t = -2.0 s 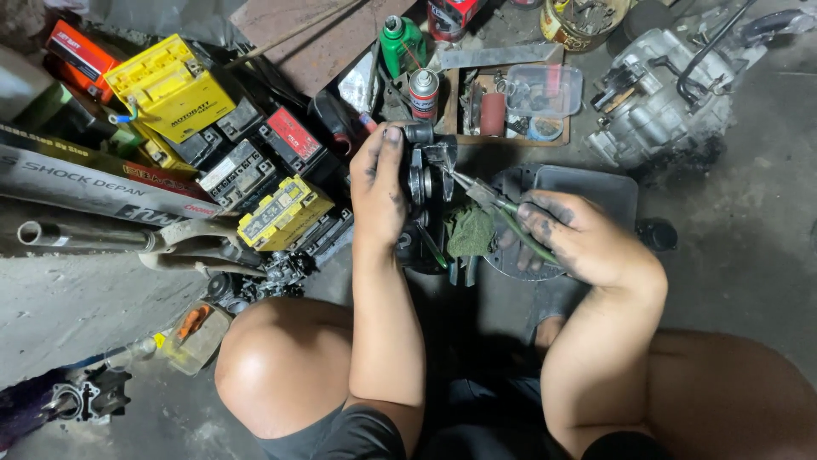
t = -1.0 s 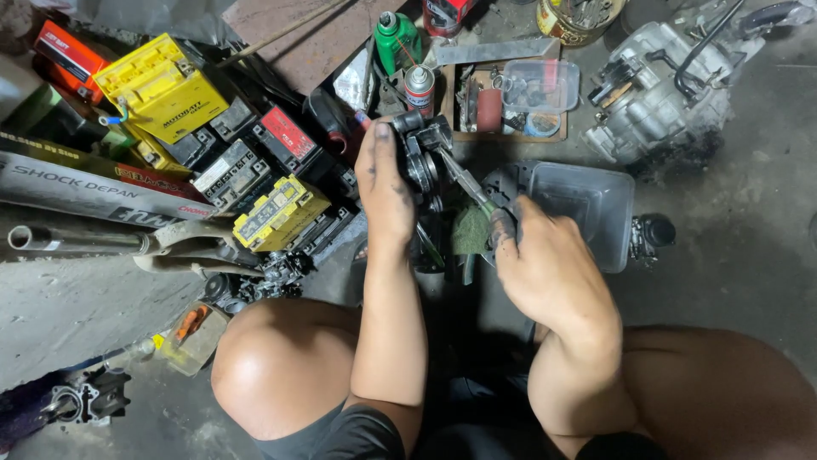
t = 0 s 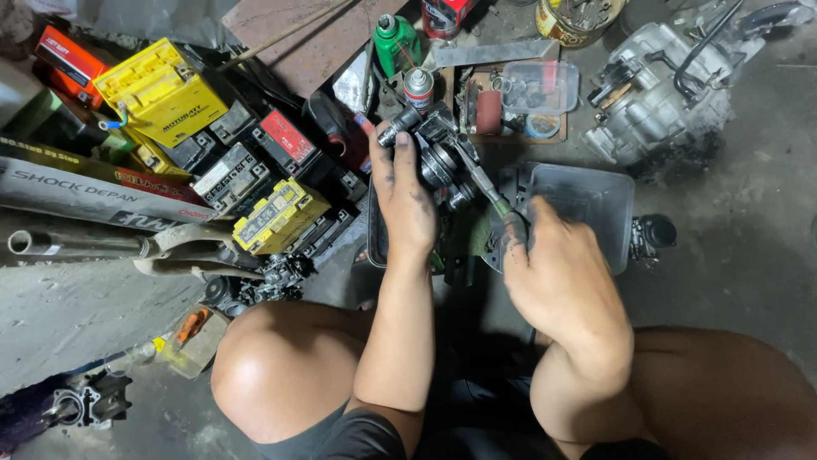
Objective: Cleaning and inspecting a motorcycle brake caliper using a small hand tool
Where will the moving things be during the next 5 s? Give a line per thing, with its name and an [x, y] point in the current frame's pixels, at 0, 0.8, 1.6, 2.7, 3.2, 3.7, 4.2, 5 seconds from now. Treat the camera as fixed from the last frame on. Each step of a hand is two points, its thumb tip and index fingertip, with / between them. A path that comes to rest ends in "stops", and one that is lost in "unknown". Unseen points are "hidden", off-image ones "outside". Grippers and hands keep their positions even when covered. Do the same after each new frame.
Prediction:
black motorcycle brake caliper: [435, 156] [441, 158] [419, 149] [382, 146] [388, 151] [393, 155] [405, 156] [431, 168]
green-handled needle-nose pliers: [499, 204] [502, 201] [474, 193] [445, 179] [463, 195] [466, 200] [474, 204] [498, 215]
left hand: [408, 133]/[405, 113] [418, 132]/[414, 115] [387, 133]/[391, 118] [348, 134]/[344, 118] [340, 134]/[349, 121] [359, 137]/[366, 119] [381, 135]/[387, 123] [413, 140]/[423, 127]
right hand: [518, 237]/[535, 209] [516, 228]/[532, 205] [481, 216]/[491, 197] [449, 197]/[460, 185] [479, 219]/[480, 209] [487, 216]/[488, 215] [503, 238]/[498, 224] [526, 252]/[529, 245]

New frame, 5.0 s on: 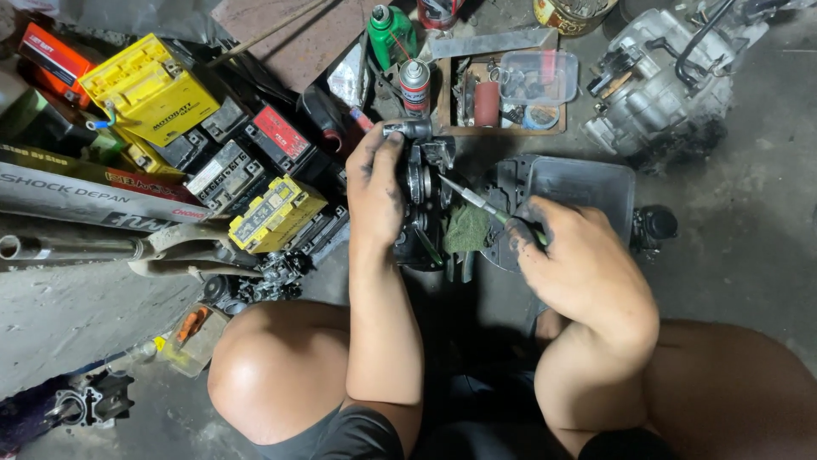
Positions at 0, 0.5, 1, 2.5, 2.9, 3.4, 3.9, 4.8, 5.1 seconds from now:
black motorcycle brake caliper: [423, 164] [434, 169] [444, 163] [415, 164] [414, 164] [365, 147] [313, 147] [403, 152] [426, 161]
green-handled needle-nose pliers: [492, 211] [493, 219] [491, 221] [503, 198] [502, 198] [499, 200] [450, 206] [467, 191] hidden
small metal pad spring clip: hidden hidden hidden [436, 173] [436, 170] [435, 173] [415, 198] hidden hidden
left hand: [403, 135]/[414, 121] [419, 145]/[431, 130] [432, 150]/[421, 139] [396, 127]/[387, 128] [400, 122]/[393, 122] [350, 116]/[348, 115] [267, 127]/[275, 128] [358, 118]/[366, 106] [378, 122]/[395, 116]
right hand: [520, 247]/[524, 240] [517, 249]/[523, 223] [507, 253]/[516, 222] [536, 223]/[523, 200] [534, 223]/[520, 205] [520, 218]/[515, 201] [456, 217]/[470, 214] [478, 211]/[499, 195] [470, 223]/[485, 218]

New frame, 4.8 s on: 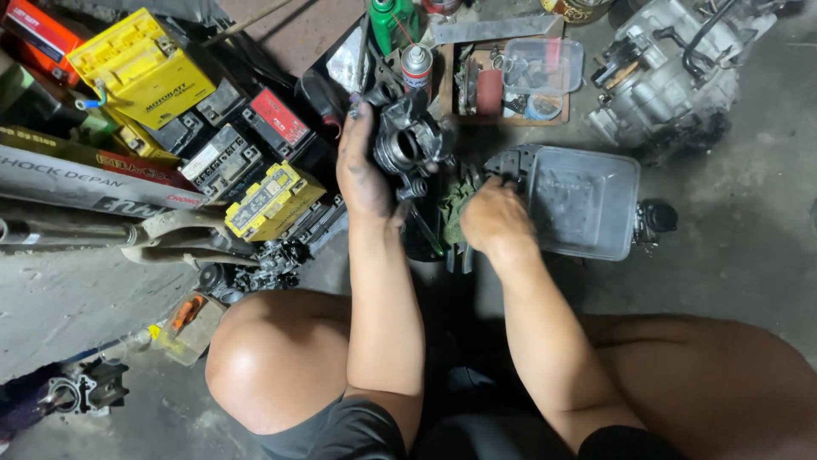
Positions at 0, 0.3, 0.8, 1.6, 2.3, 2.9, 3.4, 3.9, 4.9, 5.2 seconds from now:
black motorcycle brake caliper: [408, 141] [431, 150] [437, 150] [460, 168] [481, 167] [555, 158] [499, 143] [452, 147] [374, 127] [354, 123]
green-handled needle-nose pliers: [470, 183] hidden hidden hidden hidden hidden hidden [498, 209] [498, 209] hidden
left hand: [362, 105]/[370, 93] [383, 109]/[400, 104] [392, 109]/[406, 105] [410, 128]/[469, 113] [431, 118]/[469, 97] [490, 144]/[506, 106] [493, 125]/[471, 101] [403, 113]/[427, 109] [343, 104]/[362, 103] [316, 110]/[331, 105]
right hand: [481, 203]/[501, 187] [473, 215]/[487, 210] [489, 223]/[488, 220] [507, 190]/[507, 171] [512, 147]/[511, 119] [564, 127]/[547, 114] [521, 141]/[540, 96] [530, 152]/[541, 132] [514, 174]/[533, 139] [459, 212]/[458, 186]

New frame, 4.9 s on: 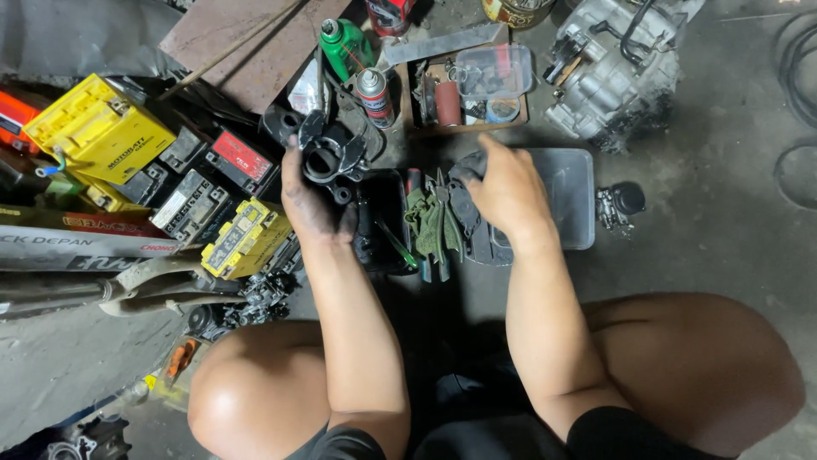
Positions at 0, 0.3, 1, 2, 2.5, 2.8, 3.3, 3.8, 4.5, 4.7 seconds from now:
black motorcycle brake caliper: [325, 153] [306, 152] [305, 161] [317, 150] [318, 153] [326, 149] [358, 155] [366, 117] [371, 129] [378, 138]
dirty green toothbrush: [397, 244] [397, 244] [390, 238] [394, 208] [394, 211] [397, 212] [408, 198] hidden hidden hidden
left hand: [291, 137]/[310, 133] [267, 146]/[283, 138] [264, 147]/[280, 139] [249, 146]/[291, 134] [257, 136]/[287, 124] [261, 139]/[299, 121] [300, 134]/[336, 117] [330, 98]/[354, 94] [329, 99]/[361, 93] [340, 115]/[368, 105]
right hand: [468, 180]/[483, 144] [422, 223]/[419, 198] [397, 239]/[403, 226] [415, 204]/[410, 195] [414, 211]/[407, 204] [416, 213]/[413, 199] [416, 201]/[418, 184] [426, 188]/[427, 179] stops

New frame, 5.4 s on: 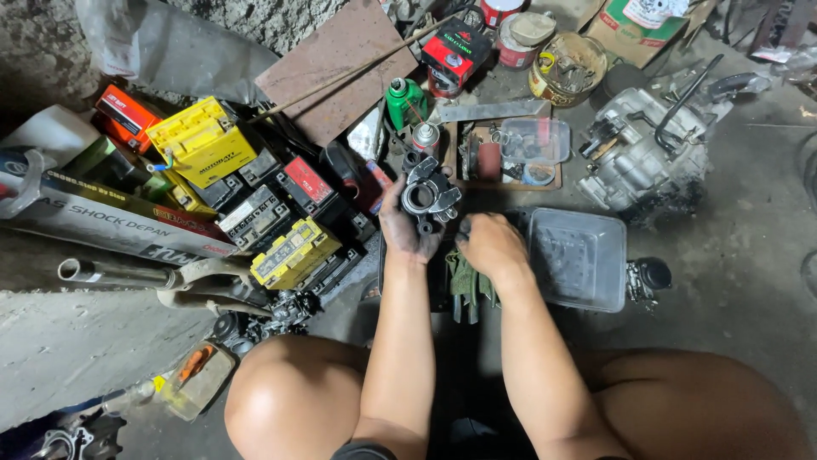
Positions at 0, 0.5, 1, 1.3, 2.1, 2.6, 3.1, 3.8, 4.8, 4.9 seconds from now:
black motorcycle brake caliper: [426, 194] [395, 182] [409, 182] [416, 182] [421, 184] [418, 184] [423, 188] [431, 182] [430, 189] [431, 190]
dirty green toothbrush: hidden [485, 224] [462, 198] [460, 196] [470, 207] [478, 215] [488, 214] [476, 204] [484, 214] [480, 212]
left hand: [403, 168]/[429, 159] [360, 166]/[386, 159] [374, 174]/[377, 160] [384, 175]/[381, 159] [394, 169]/[380, 159] [387, 169]/[386, 154] [387, 171]/[400, 168] [400, 182]/[388, 170] [399, 176]/[392, 163] [400, 174]/[395, 159]
right hand: [463, 243]/[467, 232] [503, 231]/[517, 214] [486, 216]/[497, 195] [478, 213]/[494, 197] [495, 229]/[501, 212] [503, 234]/[504, 216] [512, 221]/[514, 202] [495, 217]/[502, 197] [493, 224]/[501, 209] [487, 217]/[493, 205]

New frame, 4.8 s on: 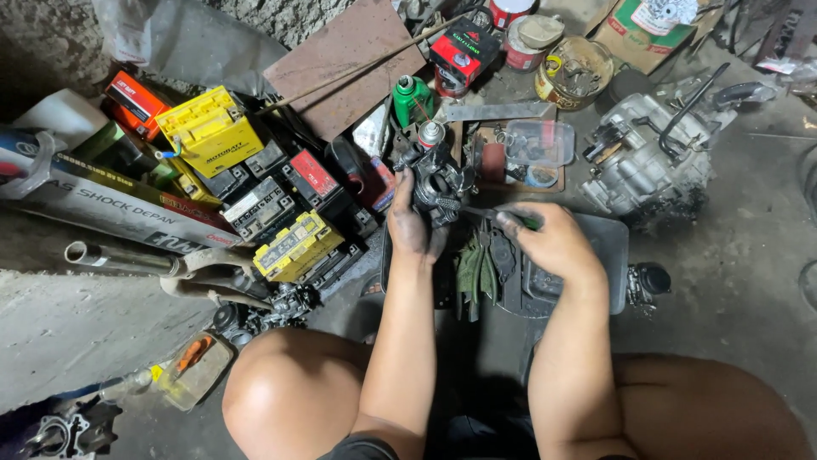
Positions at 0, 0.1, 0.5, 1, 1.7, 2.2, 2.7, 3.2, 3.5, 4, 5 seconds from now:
black motorcycle brake caliper: [438, 189] [439, 190] [442, 188] [439, 183] [428, 180] [431, 181] [440, 181] [438, 181] [441, 180] [424, 180] [398, 175]
dirty green toothbrush: [492, 215] [488, 213] [480, 216] [484, 204] [476, 205] [475, 198] [469, 195] [471, 198] [472, 195] [465, 212] [453, 249]
left hand: [407, 175]/[400, 161] [409, 172]/[404, 158] [411, 167]/[418, 158] [409, 162]/[416, 155] [398, 167]/[397, 154] [399, 162]/[381, 161] [415, 157]/[393, 161] [409, 161]/[389, 163] [413, 160]/[391, 165] [404, 155]/[383, 148] [364, 169]/[350, 154]
right hand: [500, 225]/[508, 211] [495, 218]/[500, 207] [489, 223]/[491, 211] [505, 218]/[505, 201] [491, 220]/[495, 203] [482, 208]/[489, 191] [471, 204]/[472, 196] [477, 210]/[476, 202] [481, 209]/[478, 195] [481, 229]/[478, 247] [460, 254]/[472, 253]

